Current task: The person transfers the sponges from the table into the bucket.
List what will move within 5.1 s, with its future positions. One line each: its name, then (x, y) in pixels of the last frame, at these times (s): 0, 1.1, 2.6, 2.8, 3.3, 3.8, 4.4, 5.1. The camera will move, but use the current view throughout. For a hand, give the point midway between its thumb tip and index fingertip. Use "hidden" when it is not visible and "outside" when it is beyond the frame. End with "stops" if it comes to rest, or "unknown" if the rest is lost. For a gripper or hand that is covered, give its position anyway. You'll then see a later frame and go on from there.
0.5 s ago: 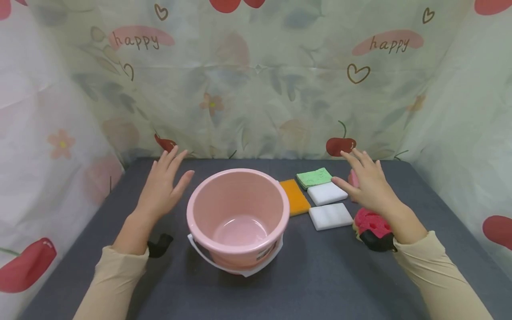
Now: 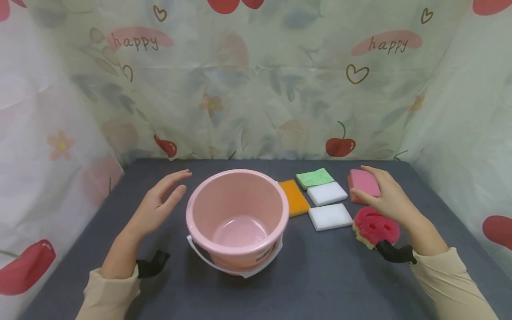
round pink smiley sponge: (376, 228) (376, 228) (372, 226) (372, 226) (373, 221) (374, 213) (371, 204) (363, 195)
left hand: (191, 180) (203, 198) stops
right hand: (354, 179) (366, 206) (366, 222) (366, 221) (366, 215) (369, 208) (366, 201) (358, 192)

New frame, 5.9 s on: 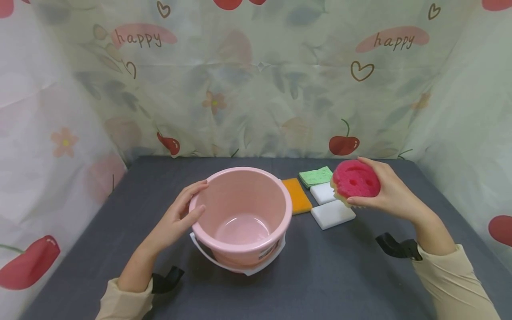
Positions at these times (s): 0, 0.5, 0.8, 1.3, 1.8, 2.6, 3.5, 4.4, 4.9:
round pink smiley sponge: (356, 181) (347, 176) (340, 174) (330, 170) (314, 168) (292, 172) (270, 179) (254, 197) (252, 203)
right hand: (350, 180) (341, 176) (334, 174) (324, 169) (310, 169) (290, 173) (269, 179) (253, 196) (250, 203)

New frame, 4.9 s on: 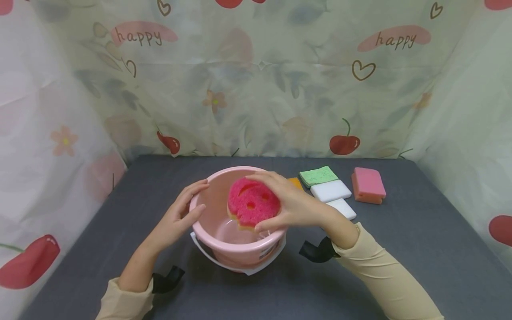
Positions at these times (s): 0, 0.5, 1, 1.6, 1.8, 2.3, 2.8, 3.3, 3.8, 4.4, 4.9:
round pink smiley sponge: (253, 203) (253, 207) (253, 209) (249, 228) stops
right hand: (251, 202) (250, 207) (250, 208) (250, 206) (251, 206) (262, 196) (281, 191) (301, 180) (324, 175) (350, 173) (365, 175)

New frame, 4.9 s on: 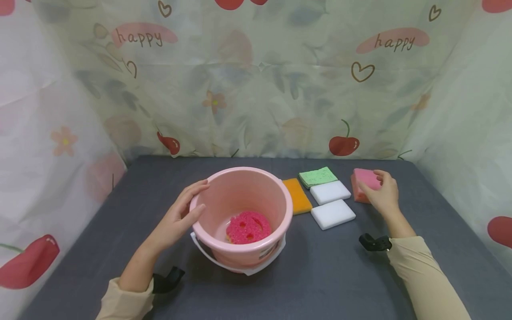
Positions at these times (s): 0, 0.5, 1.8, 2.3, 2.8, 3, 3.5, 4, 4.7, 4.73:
pink rectangular sponge: (366, 185) (367, 184) (366, 182) (366, 177) (364, 176) (364, 173) (361, 173) (358, 172) (350, 165) (350, 165)
right hand: (364, 176) (368, 182) (367, 181) (367, 179) (366, 177) (365, 175) (364, 174) (361, 172) (354, 165) (353, 165)

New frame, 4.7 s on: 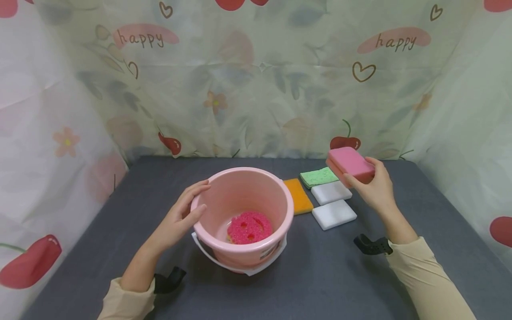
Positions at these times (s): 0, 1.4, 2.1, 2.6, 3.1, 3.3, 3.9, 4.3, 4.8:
pink rectangular sponge: (350, 165) (332, 158) (321, 156) (310, 159) (290, 168) (283, 170) (258, 186) (255, 191) (255, 192)
right hand: (354, 165) (337, 162) (327, 162) (319, 165) (300, 175) (293, 179) (269, 193) (265, 196) (263, 197)

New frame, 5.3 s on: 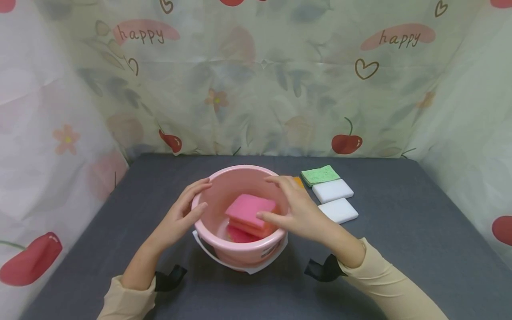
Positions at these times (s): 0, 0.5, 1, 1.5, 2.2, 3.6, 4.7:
orange sponge: (298, 182) (298, 182) (298, 182) (298, 182) (298, 182) (297, 193) (299, 187)
right hand: (263, 196) (265, 197) (282, 184) (298, 175) (298, 184) (295, 197) (299, 190)

